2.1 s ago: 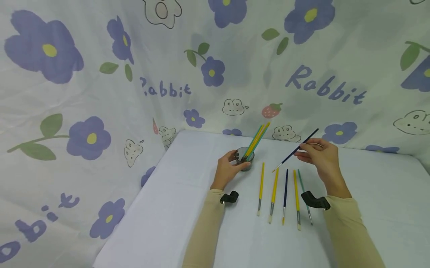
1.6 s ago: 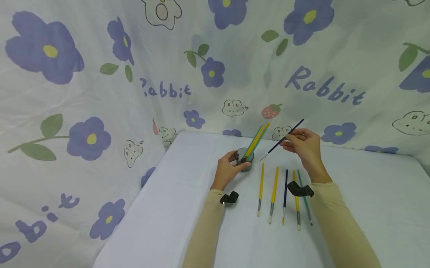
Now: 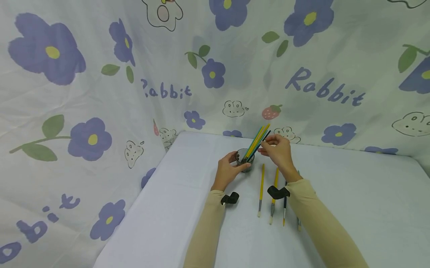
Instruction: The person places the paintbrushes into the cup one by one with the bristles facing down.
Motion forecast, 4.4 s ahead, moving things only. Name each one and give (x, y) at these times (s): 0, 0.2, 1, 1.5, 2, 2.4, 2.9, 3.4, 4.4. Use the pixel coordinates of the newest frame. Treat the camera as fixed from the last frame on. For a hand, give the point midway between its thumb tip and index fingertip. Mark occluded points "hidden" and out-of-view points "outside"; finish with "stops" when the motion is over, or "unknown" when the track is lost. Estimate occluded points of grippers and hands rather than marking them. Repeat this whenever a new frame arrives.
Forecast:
teal paintbrush: (305, 197) (305, 197) (305, 197) (305, 197) (305, 197) (307, 197) (309, 197) (307, 191) (299, 168)
right hand: (258, 141) (263, 140) (299, 160) (300, 173) (297, 184) (299, 188) (300, 188) (301, 180) (301, 161)

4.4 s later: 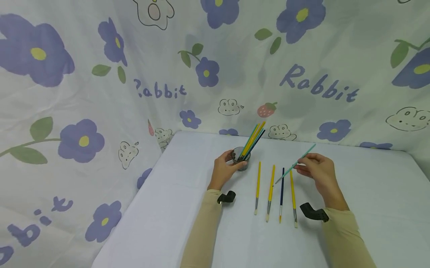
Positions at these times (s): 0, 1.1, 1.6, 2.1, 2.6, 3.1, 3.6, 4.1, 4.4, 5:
teal paintbrush: (294, 165) (277, 140) (263, 140) (257, 145) (253, 147) stops
right hand: (296, 158) (276, 135) (263, 136) (256, 140) (256, 141) (274, 145) (286, 163) (287, 182) (288, 186) (288, 186)

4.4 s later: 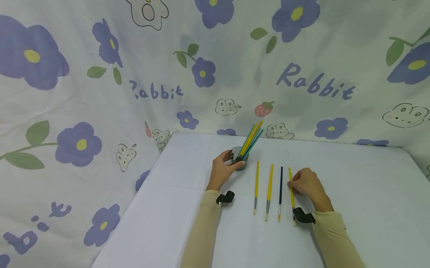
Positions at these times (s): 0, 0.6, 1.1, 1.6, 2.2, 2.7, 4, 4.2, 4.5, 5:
yellow paintbrush: (292, 197) (292, 197) (287, 182) (288, 166) (281, 149) (274, 141) (256, 143) (255, 144) stops
right hand: (286, 185) (286, 185) (287, 169) (291, 159) (285, 143) (276, 135) (254, 139) (253, 141) (253, 141) (265, 139)

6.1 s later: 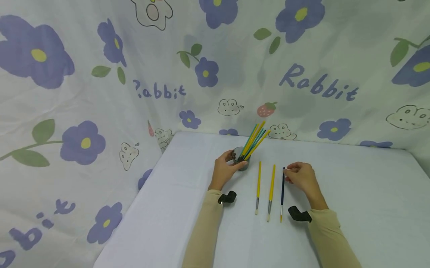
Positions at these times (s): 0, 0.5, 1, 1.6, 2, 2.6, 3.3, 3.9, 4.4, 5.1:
dark blue paintbrush: (283, 194) (280, 194) (282, 196) (283, 197) (285, 188) (283, 169) (278, 148) (267, 142) (261, 143) (257, 146)
right hand: (280, 171) (276, 180) (276, 186) (276, 185) (281, 175) (287, 161) (280, 144) (268, 139) (260, 140) (255, 142)

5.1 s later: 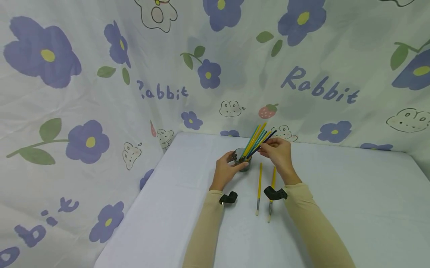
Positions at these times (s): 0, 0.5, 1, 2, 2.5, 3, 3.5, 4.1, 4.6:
yellow paintbrush: (271, 195) (271, 195) (271, 195) (271, 195) (272, 195) (276, 197) (276, 181) (280, 165) (277, 150)
right hand: (257, 143) (258, 145) (267, 147) (271, 178) (269, 185) (270, 185) (276, 170) (282, 158) (281, 142)

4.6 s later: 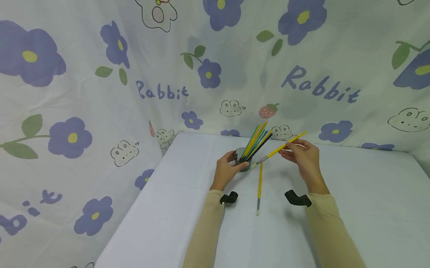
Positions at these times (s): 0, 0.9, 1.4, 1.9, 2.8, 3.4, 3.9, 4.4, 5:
yellow paintbrush: (278, 150) (265, 136) (258, 137) (253, 142) stops
right hand: (282, 142) (264, 130) (258, 131) (254, 134) (271, 145) (272, 162) (263, 173) (253, 181) (254, 185)

